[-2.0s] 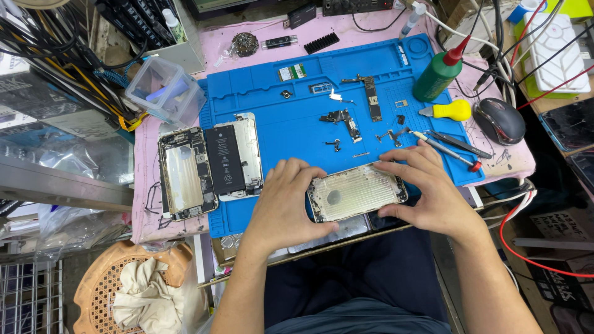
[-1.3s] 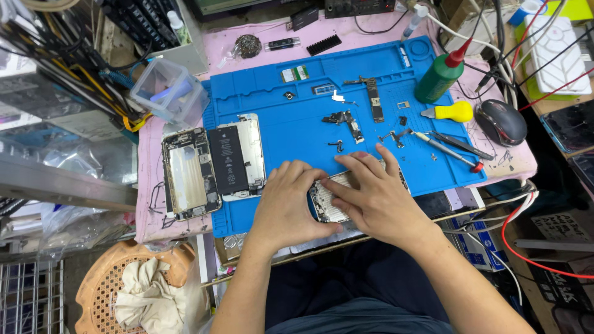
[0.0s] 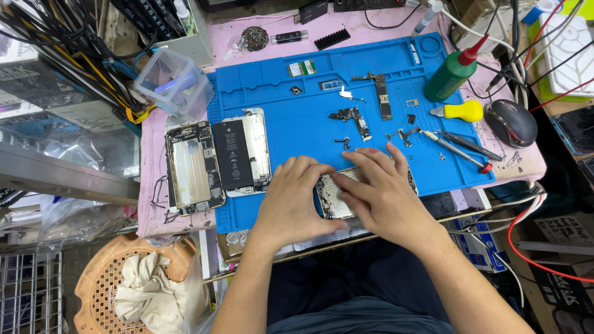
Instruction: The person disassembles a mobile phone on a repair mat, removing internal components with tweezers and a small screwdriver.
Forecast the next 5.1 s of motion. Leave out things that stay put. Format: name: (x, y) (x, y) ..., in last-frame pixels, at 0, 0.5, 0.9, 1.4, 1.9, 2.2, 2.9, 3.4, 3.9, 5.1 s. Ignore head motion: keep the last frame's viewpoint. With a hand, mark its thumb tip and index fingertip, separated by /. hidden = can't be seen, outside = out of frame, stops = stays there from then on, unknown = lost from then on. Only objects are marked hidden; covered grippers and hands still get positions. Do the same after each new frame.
left hand: (344, 228)/(330, 171) (343, 228)/(331, 169) (342, 228)/(328, 164) (342, 224)/(321, 176) (342, 222)/(328, 162) (347, 219)/(329, 157) (339, 223)/(338, 165) (337, 217)/(325, 159) (335, 206)/(321, 154) (332, 201)/(316, 184)
right hand: (343, 199)/(335, 177) (344, 193)/(341, 178) (338, 185)/(338, 181) (326, 135)/(328, 135) (400, 182)/(402, 150) (406, 203)/(406, 154) (395, 208)/(407, 151) (386, 218)/(400, 156) (383, 216)/(400, 159) (378, 217)/(411, 172)

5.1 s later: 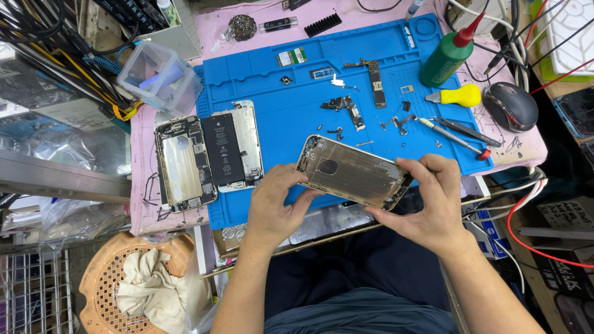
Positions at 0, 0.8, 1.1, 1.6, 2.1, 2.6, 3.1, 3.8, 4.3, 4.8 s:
empty silver phone back housing: (355, 173) (360, 173) (359, 168) (352, 160) (330, 178) (329, 187) (327, 194) (327, 195) (328, 199) (327, 200)
left hand: (323, 193)/(305, 176) (325, 189)/(315, 180) (328, 186)/(306, 165) (338, 179)/(300, 129) (314, 164)/(323, 144) (314, 168)/(323, 158) (317, 174)/(326, 163) (317, 176)/(328, 166) (319, 179)/(327, 171) (320, 177)/(325, 171)
right hand: (371, 207)/(402, 160) (376, 208)/(401, 161) (369, 209)/(405, 161) (347, 204)/(394, 166) (372, 232)/(410, 170) (376, 203)/(372, 135) (354, 186)/(341, 158) (339, 189)/(335, 168) (354, 174)/(338, 162) (352, 173)/(341, 166)

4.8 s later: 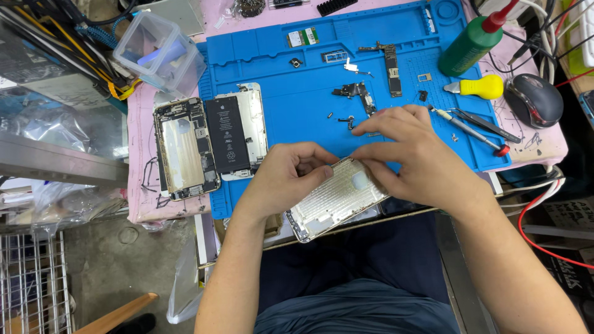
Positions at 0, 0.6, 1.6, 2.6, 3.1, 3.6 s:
right hand: (366, 170)/(355, 162) (364, 175)/(355, 167) (380, 199)/(379, 186) (401, 165)/(393, 150) (365, 159)/(351, 157) (358, 170)/(354, 163)

